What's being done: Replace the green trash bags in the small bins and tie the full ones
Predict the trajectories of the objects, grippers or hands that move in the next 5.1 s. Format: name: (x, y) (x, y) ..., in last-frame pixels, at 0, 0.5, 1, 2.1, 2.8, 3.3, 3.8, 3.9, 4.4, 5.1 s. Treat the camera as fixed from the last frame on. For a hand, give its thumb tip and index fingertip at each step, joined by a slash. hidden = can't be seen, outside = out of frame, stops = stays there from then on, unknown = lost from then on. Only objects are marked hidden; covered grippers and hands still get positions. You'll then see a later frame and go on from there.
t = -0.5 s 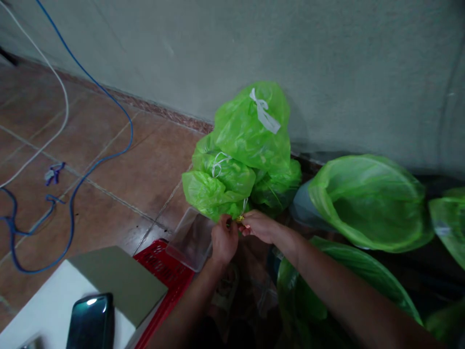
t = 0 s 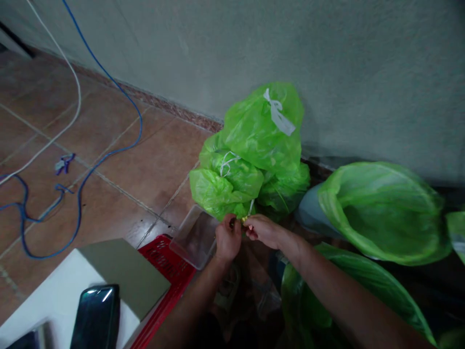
small bin with green liner: (356, 302) (356, 302) (356, 302) (356, 302) (356, 302) (356, 302) outside outside outside outside
small tied green bag: (240, 209) (240, 210) (241, 210) (244, 199) (247, 204) stops
left hand: (237, 221)/(238, 219) (239, 223)/(241, 221) (238, 223)/(239, 221) (245, 176)/(246, 175) (284, 250)/(281, 239) (306, 281)/(295, 245) (304, 279)/(294, 246) (302, 281)/(290, 249) outside (280, 330)/(301, 320)
right hand: (241, 225)/(244, 227) (241, 223)/(243, 227) (243, 224)/(241, 229) (324, 196)/(317, 192) (329, 298)/(310, 282) unknown

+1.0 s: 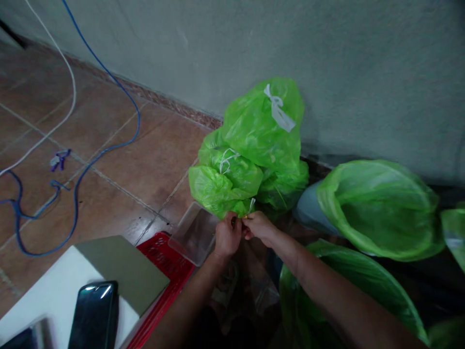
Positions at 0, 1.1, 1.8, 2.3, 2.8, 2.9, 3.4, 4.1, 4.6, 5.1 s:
small bin with green liner: (352, 299) (352, 299) (352, 299) (352, 299) outside outside outside outside (350, 345) (335, 331)
small tied green bag: (240, 207) (244, 196) (247, 201) stops
left hand: (237, 220)/(239, 218) (245, 173)/(245, 172) (283, 247)/(280, 236) (305, 277)/(294, 242) (302, 275)/(293, 242) (300, 277)/(289, 246) outside (278, 324)/(299, 315) outside outside
right hand: (242, 221)/(241, 226) (324, 193)/(317, 189) (326, 293)/(308, 278) unknown

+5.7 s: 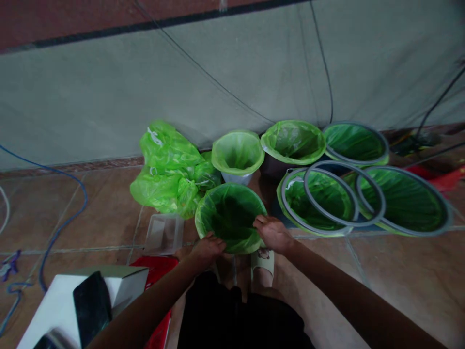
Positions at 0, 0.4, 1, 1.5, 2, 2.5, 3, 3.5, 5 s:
grey plastic bin ring: (344, 194) (344, 194) (344, 194) (341, 193) (328, 184) (237, 215) (234, 217) (232, 221) hidden
white paper scrap: (295, 181) (295, 181) (295, 181) (295, 181) (295, 181) (295, 181) hidden hidden (297, 197)
left hand: (219, 251)/(222, 253) (232, 261)/(239, 244) (227, 250)/(229, 234) (202, 220)/(203, 217) unknown
right hand: (261, 228)/(256, 229) (261, 251)/(250, 248) (280, 231)/(277, 226) (320, 215)/(318, 215) (318, 214)/(320, 216) (262, 221)/(264, 222) (264, 212)/(268, 203) (263, 217)/(263, 208) (304, 198)/(301, 199)

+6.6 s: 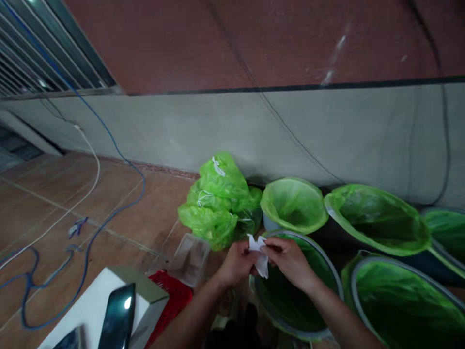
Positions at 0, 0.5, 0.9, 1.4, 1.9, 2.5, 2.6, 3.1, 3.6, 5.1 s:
white paper scrap: (259, 254) (239, 242) (250, 215) (249, 213) (235, 223) (220, 235) (222, 240) (227, 243) (244, 224) hidden
left hand: (262, 257)/(262, 257) (234, 240)/(239, 239) unknown
right hand: (262, 249)/(258, 251) (242, 243)/(239, 245) (253, 216)/(252, 220) (251, 215)/(253, 220) (239, 222)/(237, 225) (223, 236)/(221, 231) (223, 244)/(220, 244) (231, 242)/(221, 243) (245, 221)/(242, 217) (229, 233)/(228, 235)

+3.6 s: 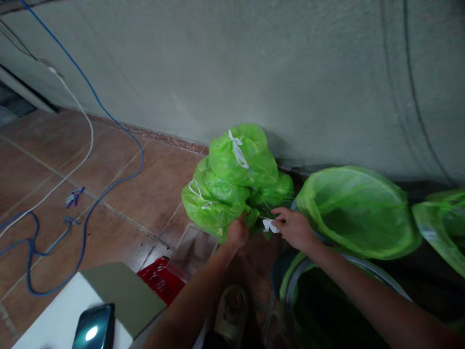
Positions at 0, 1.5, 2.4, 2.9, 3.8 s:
small bin with green liner: (345, 305) (345, 305) (345, 305) (345, 305) (347, 325)
grey plastic bin ring: (349, 306) (349, 306) (349, 306) (349, 306) (349, 327)
right hand: (273, 222)/(268, 215) (248, 234)/(244, 235) (252, 226)/(246, 224) (432, 339)/(427, 309) outside

